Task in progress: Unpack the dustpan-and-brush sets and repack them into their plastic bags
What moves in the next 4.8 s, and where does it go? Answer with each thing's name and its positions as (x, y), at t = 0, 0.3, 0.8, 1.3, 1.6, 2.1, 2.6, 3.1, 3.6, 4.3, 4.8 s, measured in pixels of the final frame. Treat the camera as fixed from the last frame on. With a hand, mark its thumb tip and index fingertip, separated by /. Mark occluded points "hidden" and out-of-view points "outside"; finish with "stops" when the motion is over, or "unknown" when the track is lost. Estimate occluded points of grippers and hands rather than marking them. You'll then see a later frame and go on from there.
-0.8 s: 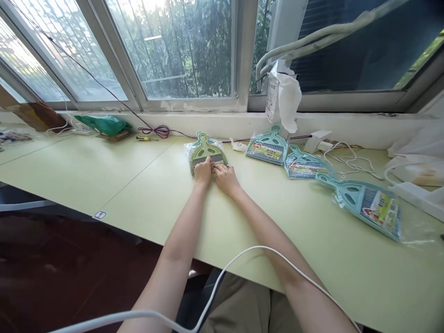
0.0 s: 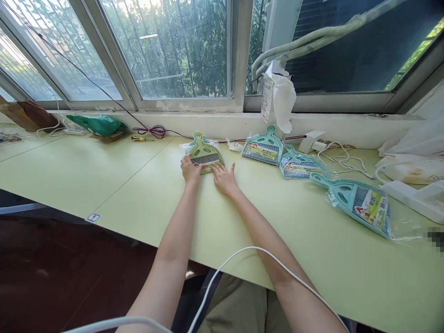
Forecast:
left hand: (202, 164)/(192, 154) (203, 164)/(193, 155) (200, 164)/(195, 156) (199, 163)/(196, 156) (195, 163)/(194, 156) (193, 163)/(193, 156) (205, 168)/(201, 164) (203, 167)/(198, 168) (199, 166)/(197, 161) (195, 165)/(192, 157) (193, 166)/(189, 156)
right hand: (216, 175)/(211, 167) (214, 175)/(210, 167) (213, 171)/(212, 165) (222, 169)/(219, 159) (217, 172)/(211, 164) (218, 169)/(212, 162) (219, 169)/(213, 163) (219, 168)/(215, 163) (210, 174)/(203, 166) (216, 171)/(211, 164) (225, 168)/(221, 162)

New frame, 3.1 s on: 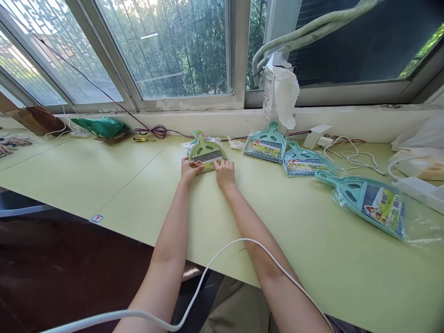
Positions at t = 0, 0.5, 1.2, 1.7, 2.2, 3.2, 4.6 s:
left hand: (203, 166)/(199, 167) (200, 165)/(198, 161) (195, 165)/(192, 156) (194, 165)/(189, 155) (195, 164)/(192, 154) (201, 164)/(193, 155) (201, 163)/(194, 155)
right hand: (220, 167)/(215, 162) (211, 174)/(204, 166) (217, 170)/(211, 163) (225, 167)/(222, 161) (225, 168)/(222, 159) (211, 172)/(202, 166) (228, 168)/(224, 160)

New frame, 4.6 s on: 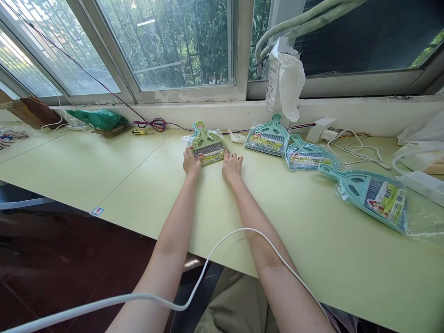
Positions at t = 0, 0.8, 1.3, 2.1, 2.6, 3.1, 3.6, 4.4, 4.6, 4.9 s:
left hand: (201, 157)/(194, 149) (195, 158)/(196, 151) (207, 156)/(212, 153) (216, 165)/(218, 153) (215, 164)/(212, 156) (216, 166)/(214, 156) (216, 164)/(214, 156) (214, 164)/(215, 155) (215, 163)/(218, 155) (216, 163)/(220, 155)

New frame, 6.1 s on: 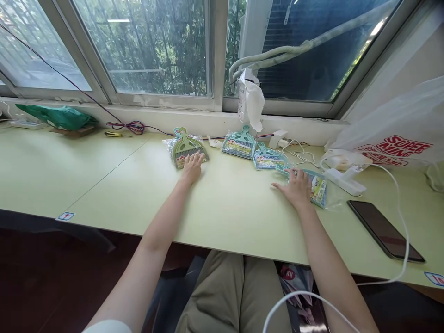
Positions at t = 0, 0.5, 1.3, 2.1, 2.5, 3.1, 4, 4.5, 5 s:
teal dustpan: (309, 185) (305, 177) (252, 167) (257, 179) (268, 171) (277, 168) (247, 168) (265, 171) (275, 171)
teal hand brush with blue bristles: (307, 182) (304, 175) (250, 164) (256, 175) (267, 167) (275, 164) (246, 166) (268, 170) (279, 175)
clear plastic bag: (318, 191) (317, 184) (258, 178) (262, 198) (264, 190) (203, 146) (220, 153) stops
colourful paper label card: (317, 188) (315, 181) (264, 169) (270, 186) (276, 180) (284, 178) (292, 183) (305, 188) (305, 188)
left hand: (197, 165)/(205, 155) (245, 182)/(250, 182) (241, 167)/(242, 170) (246, 184)/(246, 178) (244, 177)/(244, 180) (204, 154)/(210, 154) (235, 160)/(236, 159) (263, 181)/(259, 166) (270, 191)/(272, 171)
right hand: (277, 182)/(287, 172) (291, 179)/(291, 175) (266, 175)/(267, 168) (269, 179)/(270, 176) (277, 175)/(280, 172) (286, 174)/(290, 171) (297, 176)/(295, 172) (266, 177)/(269, 163) (265, 177)/(271, 167)

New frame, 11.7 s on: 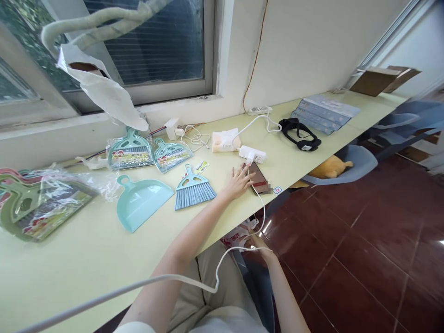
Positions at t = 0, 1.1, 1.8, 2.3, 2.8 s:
white shopping bag with red print: (237, 235) (238, 249) hidden hidden hidden
white power strip: (253, 154) (253, 154) (240, 140) (245, 128) (221, 132)
soft pack of tissues: (226, 141) (226, 141) (226, 141) (226, 141) (213, 137)
left hand: (253, 183)/(256, 174) (204, 178)/(211, 175) (189, 180)/(183, 167) (191, 184)/(195, 179) (191, 182)/(192, 175)
right hand: (246, 230)/(240, 227) (269, 249)/(275, 217) (245, 140)/(244, 140) (247, 128)/(248, 129) (222, 133)/(225, 137)

